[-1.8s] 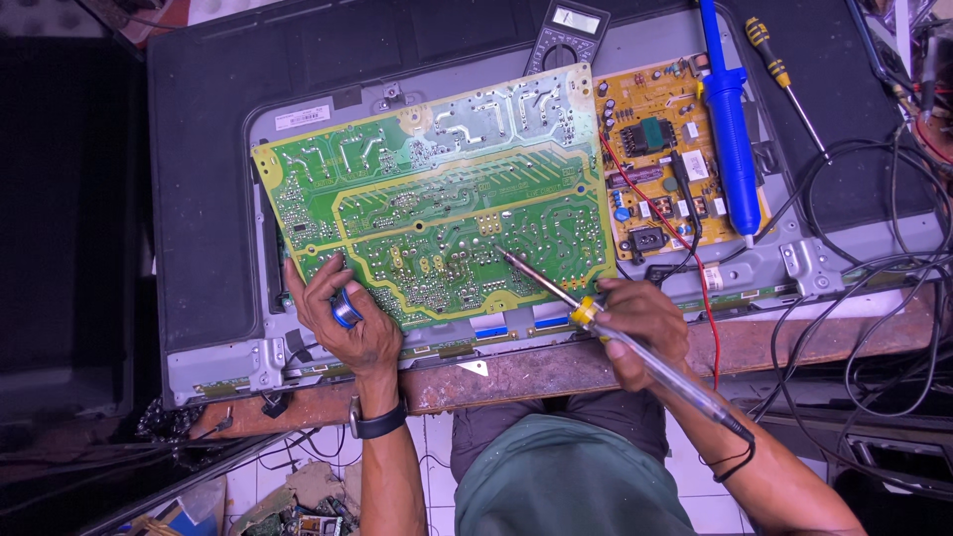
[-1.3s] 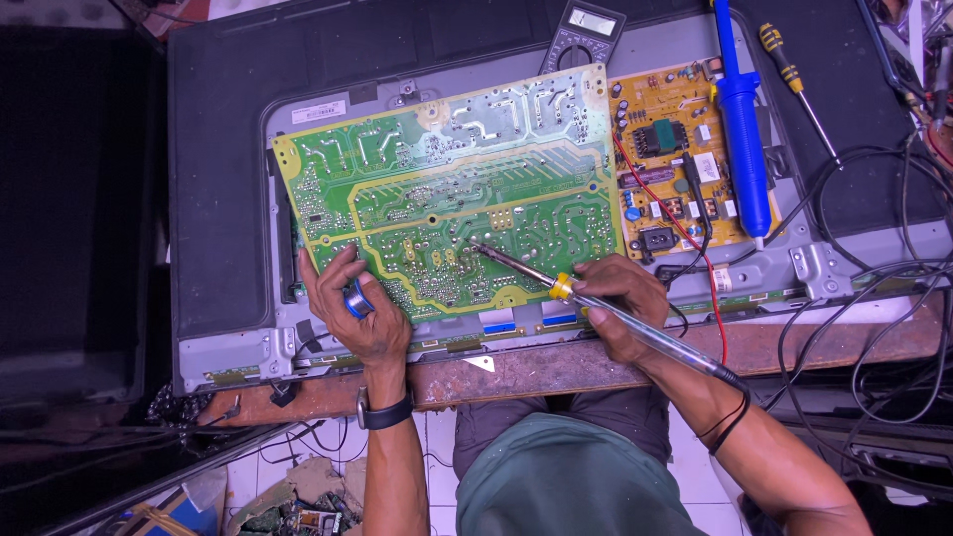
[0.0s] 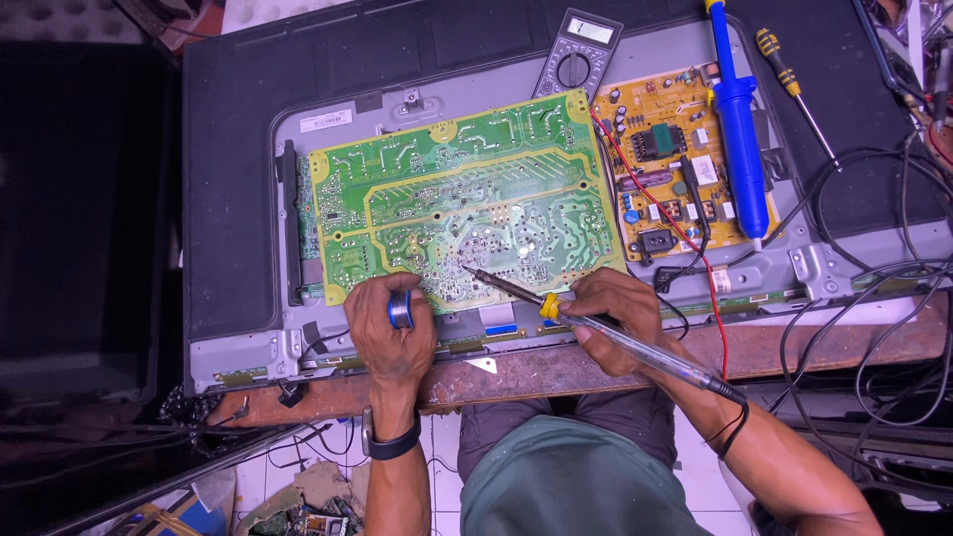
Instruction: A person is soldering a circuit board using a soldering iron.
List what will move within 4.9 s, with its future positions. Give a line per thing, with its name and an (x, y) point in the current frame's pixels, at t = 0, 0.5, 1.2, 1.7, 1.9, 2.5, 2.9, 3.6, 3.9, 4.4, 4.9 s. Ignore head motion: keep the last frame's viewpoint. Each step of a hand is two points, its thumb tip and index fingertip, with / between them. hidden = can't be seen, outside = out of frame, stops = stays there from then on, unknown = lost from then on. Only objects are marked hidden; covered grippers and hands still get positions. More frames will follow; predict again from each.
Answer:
soldering iron with yellow collar: (588, 322) (585, 322) (593, 304) (596, 300) (598, 298) (599, 287) (601, 281) (601, 286) (600, 285) (601, 288) (598, 296)
blue spool of solder wire: (401, 310) (421, 305) (433, 296) (438, 295) (438, 293) (430, 303) (436, 299) (440, 294) (439, 291) (434, 298) (434, 298)
left hand: (412, 292)/(415, 284) (435, 288)/(442, 278) (445, 285)/(442, 262) (447, 283)/(443, 258) (448, 282)/(442, 255) (443, 289)/(433, 264) (445, 283)/(438, 257) (448, 280)/(441, 251) (446, 278)/(437, 245) (442, 284)/(426, 243) (442, 286)/(426, 243)
right hand: (575, 328)/(562, 312) (571, 328)/(558, 313) (570, 307)/(563, 296) (577, 304)/(570, 292) (578, 299)/(572, 287) (580, 299)/(574, 280) (586, 290)/(577, 274) (583, 294)/(577, 276) (581, 292)/(577, 277) (583, 293)/(581, 278) (575, 300)/(575, 287)

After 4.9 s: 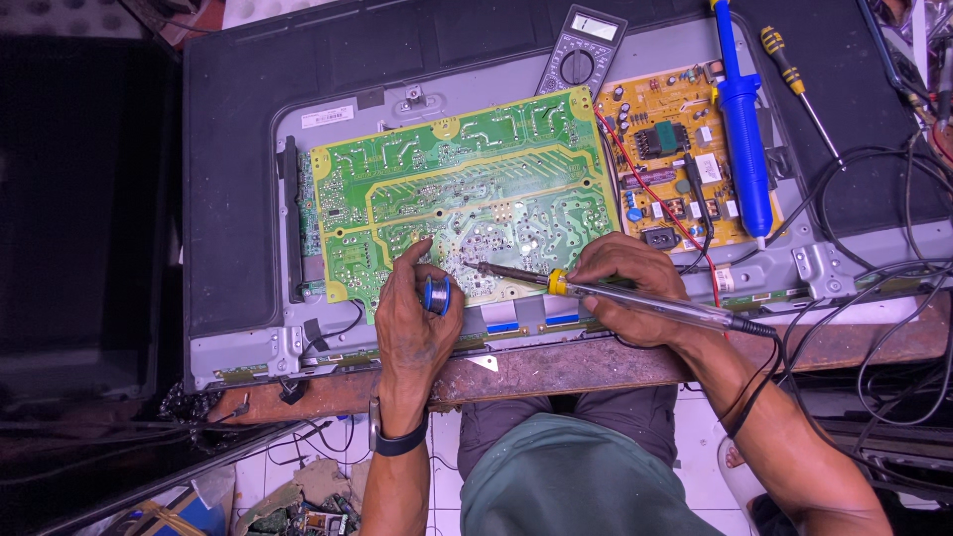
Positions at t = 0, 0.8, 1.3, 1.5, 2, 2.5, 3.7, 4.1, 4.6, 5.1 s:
large green and yellow circuit board: (465, 204) (465, 204) (465, 204) (465, 204) (463, 207) (465, 195) (486, 205) (484, 222) (483, 221) (381, 230)
soldering iron with yellow collar: (602, 293) (547, 311) (552, 312) (584, 278) (589, 232) (619, 249) (618, 251) (567, 282) (578, 276) (654, 236)
blue spool of solder wire: (436, 295) (484, 360) (488, 366) (411, 339) (334, 270) (341, 292) (344, 303) (327, 300) hidden hidden
left hand: (445, 283)/(429, 240) (516, 339)/(497, 344) (504, 352)/(506, 333) (442, 322)/(433, 305) (376, 244)/(340, 254) (377, 250)/(348, 273) (362, 262)/(350, 290) (351, 256)/(336, 288) (291, 269)/(290, 263) (361, 242)/(368, 220)
right hand: (579, 297)/(578, 284) (533, 327)/(518, 322) (540, 326)/(530, 321) (569, 295)/(563, 280) (568, 237)/(565, 217) (602, 267)/(602, 244) (590, 272)/(598, 247) (538, 318)/(542, 288) (560, 293)/(548, 293) (607, 280)/(619, 273)

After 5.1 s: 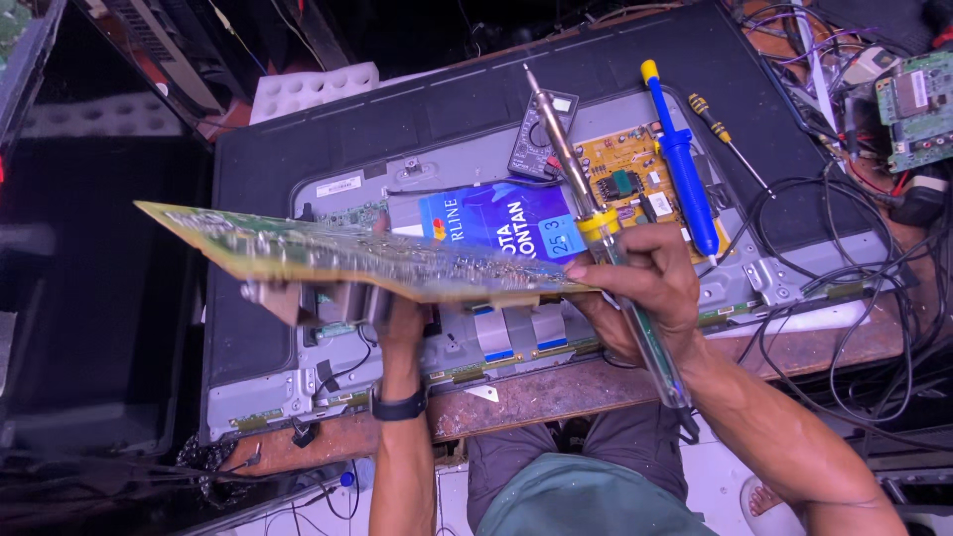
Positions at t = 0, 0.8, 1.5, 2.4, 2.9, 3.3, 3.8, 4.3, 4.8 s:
large green and yellow circuit board: (390, 261) (436, 227) (435, 236) (428, 236) (459, 248) (472, 218) (410, 215) (462, 279) (460, 290)
soldering iron with yellow collar: (605, 246) (586, 239) (584, 233) (584, 237) (595, 231) (619, 230) (611, 268) (535, 349) (526, 345)
blue spool of solder wire: hidden (359, 348) (354, 353) (364, 361) (371, 344) (392, 325) (393, 319) hidden hidden
left hand: (374, 274)/(378, 259) (380, 313)/(374, 331) (381, 315)/(373, 335) (390, 322)/(377, 343) (397, 310)/(388, 332) (414, 295)/(412, 302) (423, 289)/(381, 252) (397, 312)/(410, 289) (314, 315)/(351, 292)
right hand: (575, 287)/(581, 276) (555, 252)/(562, 213) (552, 239)/(557, 200) (545, 252)/(558, 207) (559, 243)/(572, 204) (583, 242)/(588, 204) (598, 313)/(592, 299) (528, 362)/(519, 366) (519, 368)/(509, 363)

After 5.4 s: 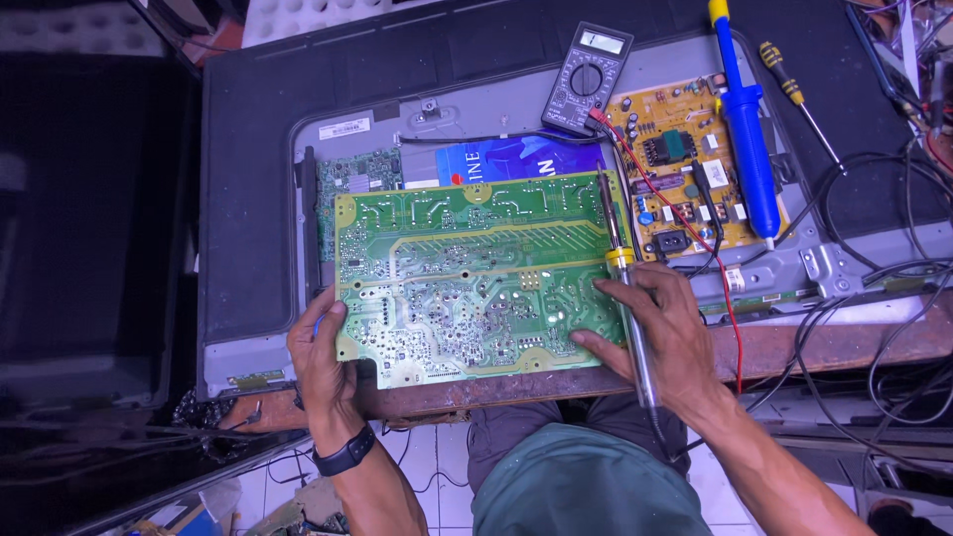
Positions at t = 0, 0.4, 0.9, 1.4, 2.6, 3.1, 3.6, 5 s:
large green and yellow circuit board: (479, 278) (470, 278) (522, 252) (511, 259) (536, 246) stops
soldering iron with yellow collar: (625, 286) (616, 289) (676, 244) (679, 233) (553, 281) (553, 288) (560, 293) (632, 318)
blue spool of solder wire: hidden (309, 347) (377, 333) (477, 312) (527, 331) (517, 340) (454, 341) (421, 290)
left hand: (333, 306)/(332, 286) (334, 324)/(328, 301) (410, 320)/(400, 303) (497, 298)/(503, 273) (558, 347)/(509, 275) (540, 350)/(496, 302) (497, 336)/(483, 317) (455, 268)/(443, 272)
right hand: (583, 337)/(601, 284) (584, 330)/(595, 302) (646, 274)/(651, 250) (642, 256)/(652, 230) (543, 308)/(529, 303) (538, 314)/(524, 309) (534, 305)/(525, 299) (602, 317)/(600, 296)

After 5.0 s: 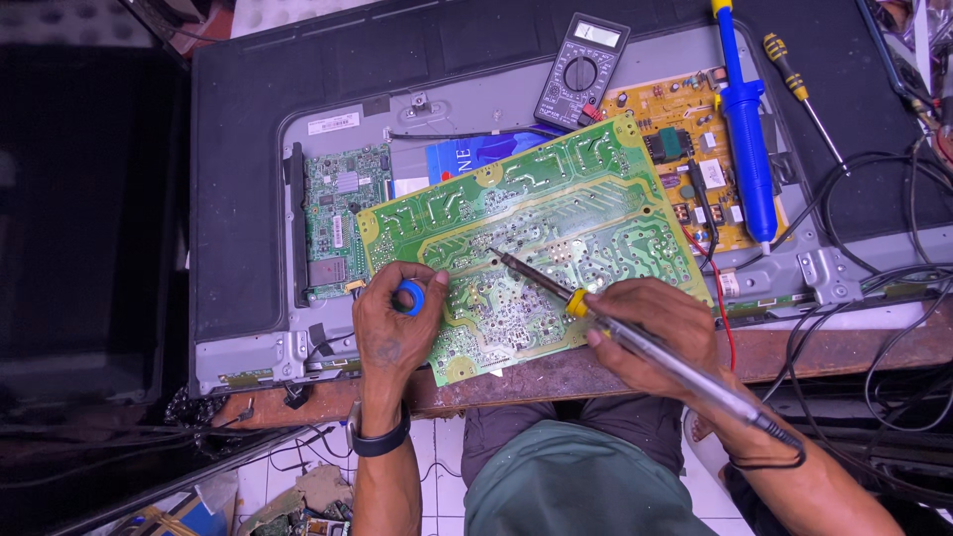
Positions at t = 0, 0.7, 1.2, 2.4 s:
soldering iron with yellow collar: (621, 331) (614, 308) (599, 324) (578, 354)
blue spool of solder wire: (408, 298) (412, 291) (421, 292) (426, 289)
left hand: (443, 275)/(432, 279) (443, 268)/(433, 274) (449, 264)/(439, 270) (463, 265)/(452, 269)
right hand: (590, 329)/(589, 307) (581, 303)/(587, 280) (562, 318)/(567, 300) (546, 345)/(548, 330)

